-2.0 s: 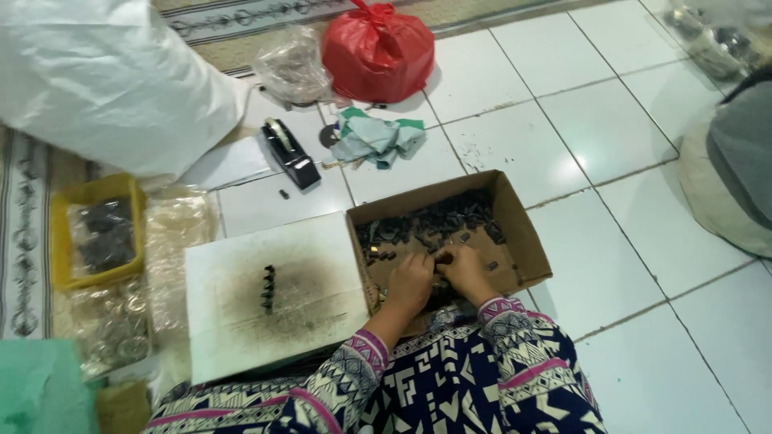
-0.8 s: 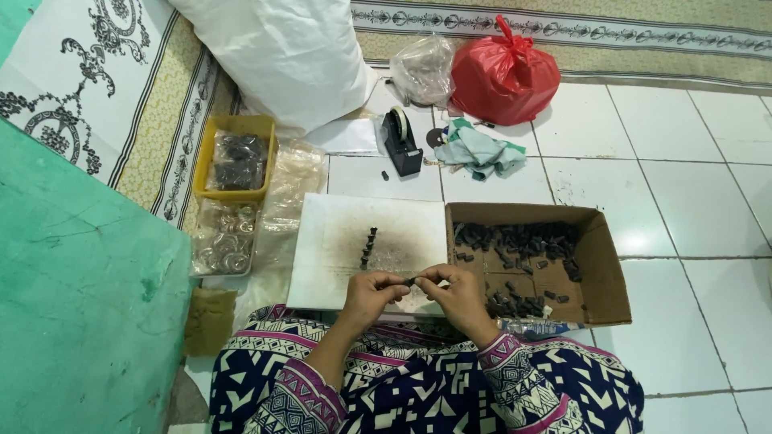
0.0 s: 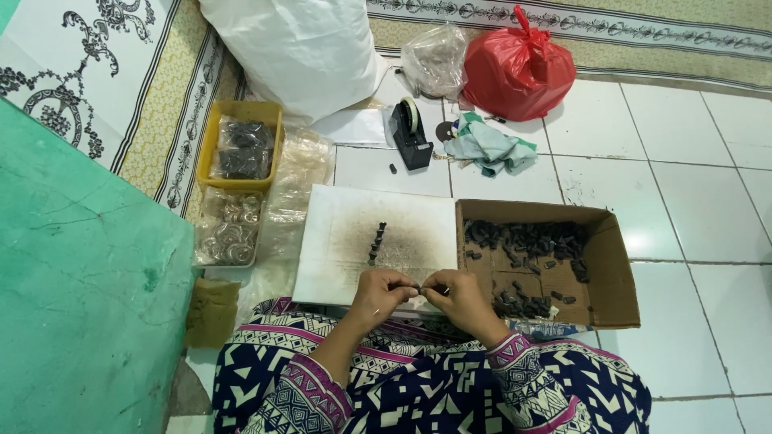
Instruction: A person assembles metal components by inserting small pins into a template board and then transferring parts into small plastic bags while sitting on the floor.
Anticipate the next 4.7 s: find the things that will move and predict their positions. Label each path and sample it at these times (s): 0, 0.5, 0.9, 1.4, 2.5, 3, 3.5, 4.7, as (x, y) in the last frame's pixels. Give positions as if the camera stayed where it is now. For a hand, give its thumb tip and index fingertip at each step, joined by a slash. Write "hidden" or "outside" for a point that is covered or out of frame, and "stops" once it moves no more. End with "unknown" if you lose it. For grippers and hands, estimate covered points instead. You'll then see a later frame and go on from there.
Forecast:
small black metal component: (419, 289) (410, 266) (401, 253) (391, 257) (395, 264) stops
small black metal component: hidden hidden hidden hidden hidden (536, 286) (449, 293) (431, 279)
left hand: (413, 292)/(415, 286) (404, 267)/(405, 259) (374, 246)/(385, 231) (373, 249)/(389, 232) (517, 304)/(520, 296) (521, 288)/(525, 286) (449, 301)/(444, 292) (429, 289)/(427, 279)
right hand: (427, 291)/(424, 286) (414, 275)/(415, 265) (402, 257)/(405, 250) (393, 262)/(394, 254) (535, 302)/(543, 302) (528, 292)/(532, 291) (455, 296)/(452, 294) (438, 278)/(436, 277)

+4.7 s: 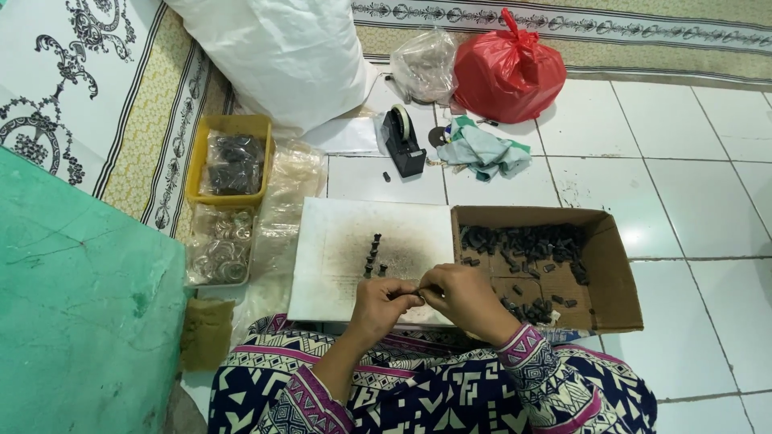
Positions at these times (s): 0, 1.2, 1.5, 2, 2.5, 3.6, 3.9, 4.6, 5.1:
small black metal component: (419, 291) (386, 262) (388, 265) stops
small black metal component: hidden hidden hidden hidden hidden (512, 287) (508, 289) (420, 296) (413, 297)
left hand: (418, 300)/(415, 289) (368, 261)/(383, 246) (390, 268)/(399, 259) (516, 302)/(518, 297) (498, 308)/(495, 309) (522, 297)/(515, 281) (514, 296)/(507, 282) (421, 304)/(414, 293) (414, 305)/(407, 294)
right hand: (426, 288)/(423, 288) (393, 269)/(390, 258) (438, 271)/(431, 258) (544, 304)/(551, 303) (537, 316)/(541, 313) (512, 302)/(514, 298) (513, 306)/(513, 304) (425, 297)/(423, 291) (422, 298)/(418, 294)

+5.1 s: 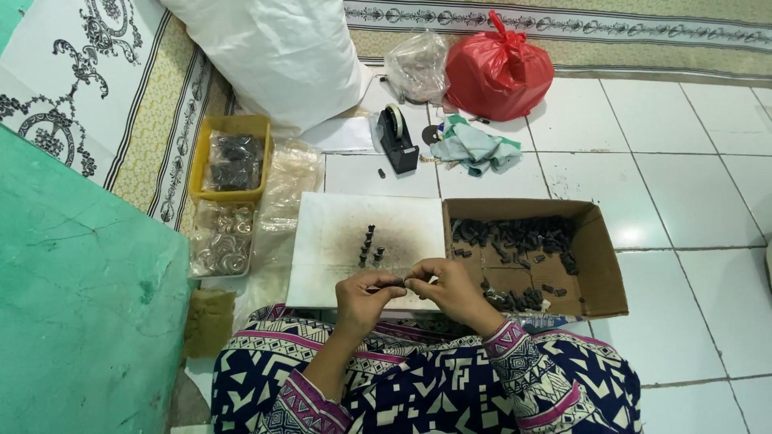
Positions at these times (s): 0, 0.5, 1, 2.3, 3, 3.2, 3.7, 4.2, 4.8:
small black metal component: (402, 282) (390, 247) (391, 244) (390, 253) stops
small black metal component: hidden hidden hidden hidden (500, 283) (498, 280) (494, 280) (468, 281) (426, 284)
left hand: (403, 290)/(397, 279) (389, 257)/(385, 246) (370, 243)/(381, 228) (493, 287)/(495, 283) (516, 290)/(506, 279) (515, 284)/(507, 276) (509, 283)/(497, 280) (478, 286)/(470, 280) (429, 288)/(428, 282)
right hand: (410, 282)/(407, 279) (394, 257)/(394, 245) (398, 247)/(395, 240) (550, 297)/(559, 296) (511, 289)/(510, 285) (510, 293)/(514, 289) (515, 296)/(521, 297) (479, 284)/(477, 279) (433, 285)/(432, 280)

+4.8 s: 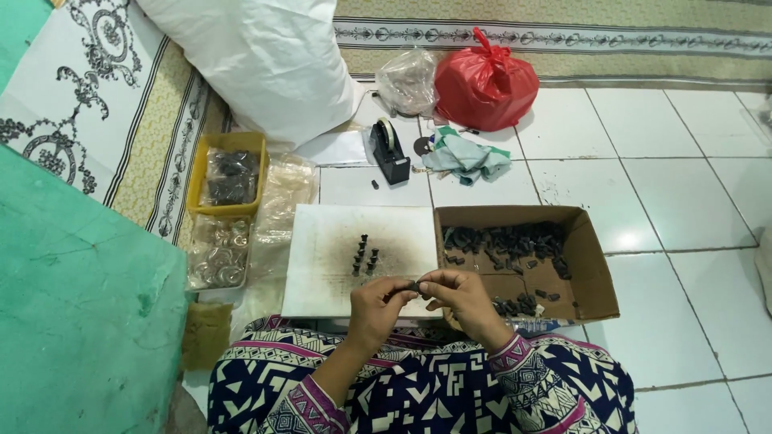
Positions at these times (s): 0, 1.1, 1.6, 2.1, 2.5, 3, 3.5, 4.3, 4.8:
small black metal component: (414, 287) (398, 267) (383, 254) stops
left hand: (415, 290)/(414, 284) (394, 273)/(392, 265) (379, 261)/(378, 253) (367, 246)/(374, 238) (368, 250)/(374, 241) (371, 258)/(377, 248) (484, 302)/(489, 302) (496, 288)/(496, 286) (463, 286)/(461, 281)
right hand: (419, 287)/(418, 282) (402, 266)/(398, 259) (387, 255)/(384, 241) (389, 248)/(389, 241) (384, 248)/(381, 243) (433, 253)/(429, 242) (520, 298)/(525, 296) (500, 293)/(500, 289) (471, 288)/(469, 282)

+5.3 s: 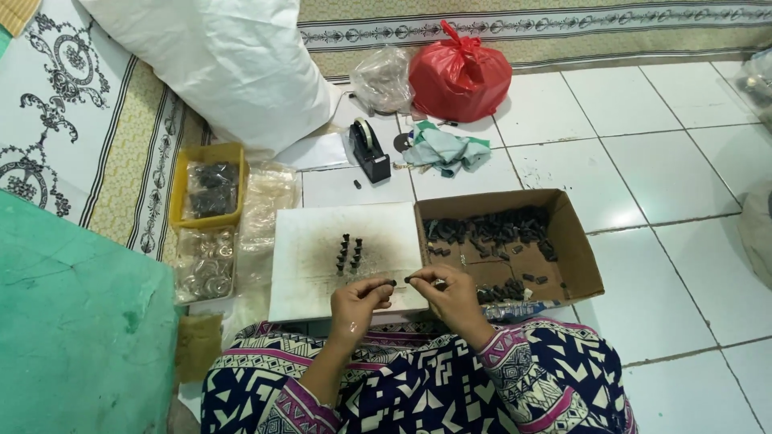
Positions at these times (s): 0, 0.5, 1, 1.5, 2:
small black metal component: (393, 283) (395, 286) (394, 289) (372, 249) (360, 237)
left hand: (390, 288)/(388, 282) (391, 291)/(387, 285) (389, 294)/(387, 286) (365, 253)/(363, 243) (347, 236)/(351, 221)
right hand: (411, 281)/(413, 275) (403, 284)/(402, 282) (400, 288)/(400, 285) (379, 249)/(379, 244) (368, 237)/(366, 233)

